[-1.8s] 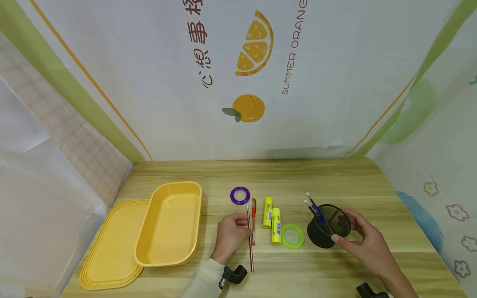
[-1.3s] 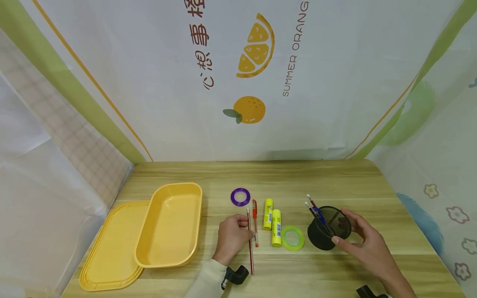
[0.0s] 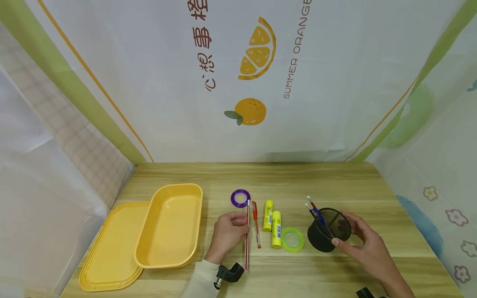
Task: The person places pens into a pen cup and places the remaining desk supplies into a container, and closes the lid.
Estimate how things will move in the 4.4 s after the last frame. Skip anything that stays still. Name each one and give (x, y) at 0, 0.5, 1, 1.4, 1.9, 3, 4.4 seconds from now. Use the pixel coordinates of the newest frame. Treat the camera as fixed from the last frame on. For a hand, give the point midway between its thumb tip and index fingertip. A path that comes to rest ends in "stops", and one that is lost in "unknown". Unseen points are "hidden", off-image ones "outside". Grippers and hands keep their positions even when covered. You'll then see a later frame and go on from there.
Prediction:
red striped pencil: (247, 237) (253, 230) (258, 223) (263, 220) (278, 209) (314, 210) (318, 220)
left hand: (246, 222) (248, 215) (252, 208) (256, 206) (271, 199) (306, 201) (312, 214)

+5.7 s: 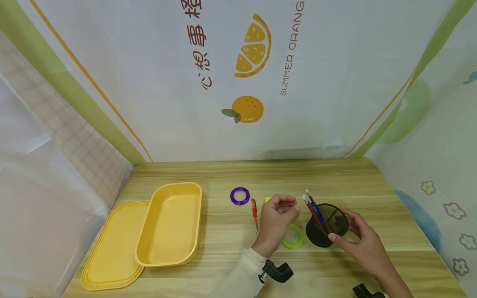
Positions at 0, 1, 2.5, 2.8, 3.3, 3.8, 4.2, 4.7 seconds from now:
left hand: (295, 204) (257, 199) (254, 214) (255, 215) (252, 213) (251, 212) (251, 208) (251, 203)

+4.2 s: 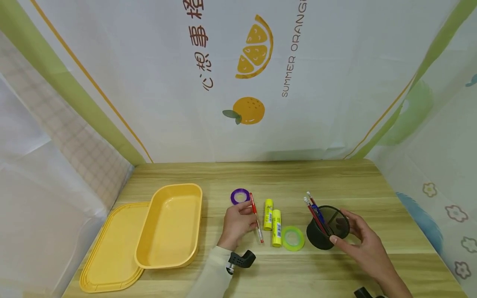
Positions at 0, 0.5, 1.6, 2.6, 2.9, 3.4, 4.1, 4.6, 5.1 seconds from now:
red capped gel pen: (256, 218) (258, 213) (270, 207) (288, 205) (297, 205) (308, 210) (314, 215) (315, 217) (319, 221)
left hand: (251, 209) (252, 204) (264, 199) (281, 197) (290, 199) (302, 204) (307, 208) (308, 211) (310, 211)

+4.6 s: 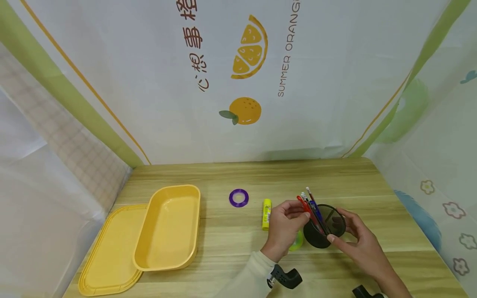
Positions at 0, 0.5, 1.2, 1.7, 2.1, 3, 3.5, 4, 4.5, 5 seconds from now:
left hand: (306, 210) (308, 211) (306, 210) (295, 206) (285, 205) (248, 203) (221, 204) (188, 206) (154, 216) (138, 225)
right hand: (330, 219) (330, 219) (330, 219) (330, 220) (330, 220) (333, 213) (317, 216) (303, 226) (286, 232) (278, 237)

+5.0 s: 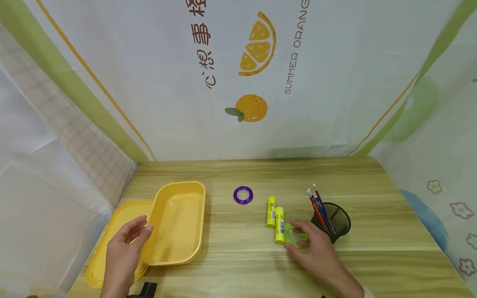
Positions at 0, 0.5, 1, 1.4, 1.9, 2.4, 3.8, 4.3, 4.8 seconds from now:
green tape roll: (296, 236) (294, 235) (296, 236) (290, 238) (290, 239) (288, 240) (271, 226) (247, 216) (219, 216)
yellow glue stick: (279, 225) (279, 225) (279, 225) (274, 224) (263, 220) stops
yellow glue stick: (271, 212) (271, 212) (271, 212) (267, 212) (258, 207) stops
left hand: (144, 221) (136, 228) (142, 231) (143, 234) (143, 235) (143, 238) stops
right hand: (283, 235) (281, 234) (287, 239) (283, 239) (283, 240) (280, 242) (263, 225) (238, 217) (211, 217)

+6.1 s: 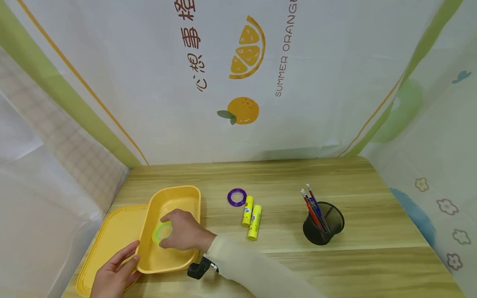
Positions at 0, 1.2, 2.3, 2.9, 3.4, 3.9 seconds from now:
green tape roll: (162, 233) (161, 243) (166, 244) stops
right hand: (156, 234) (153, 242) (173, 209) (210, 197) (248, 203) (252, 213)

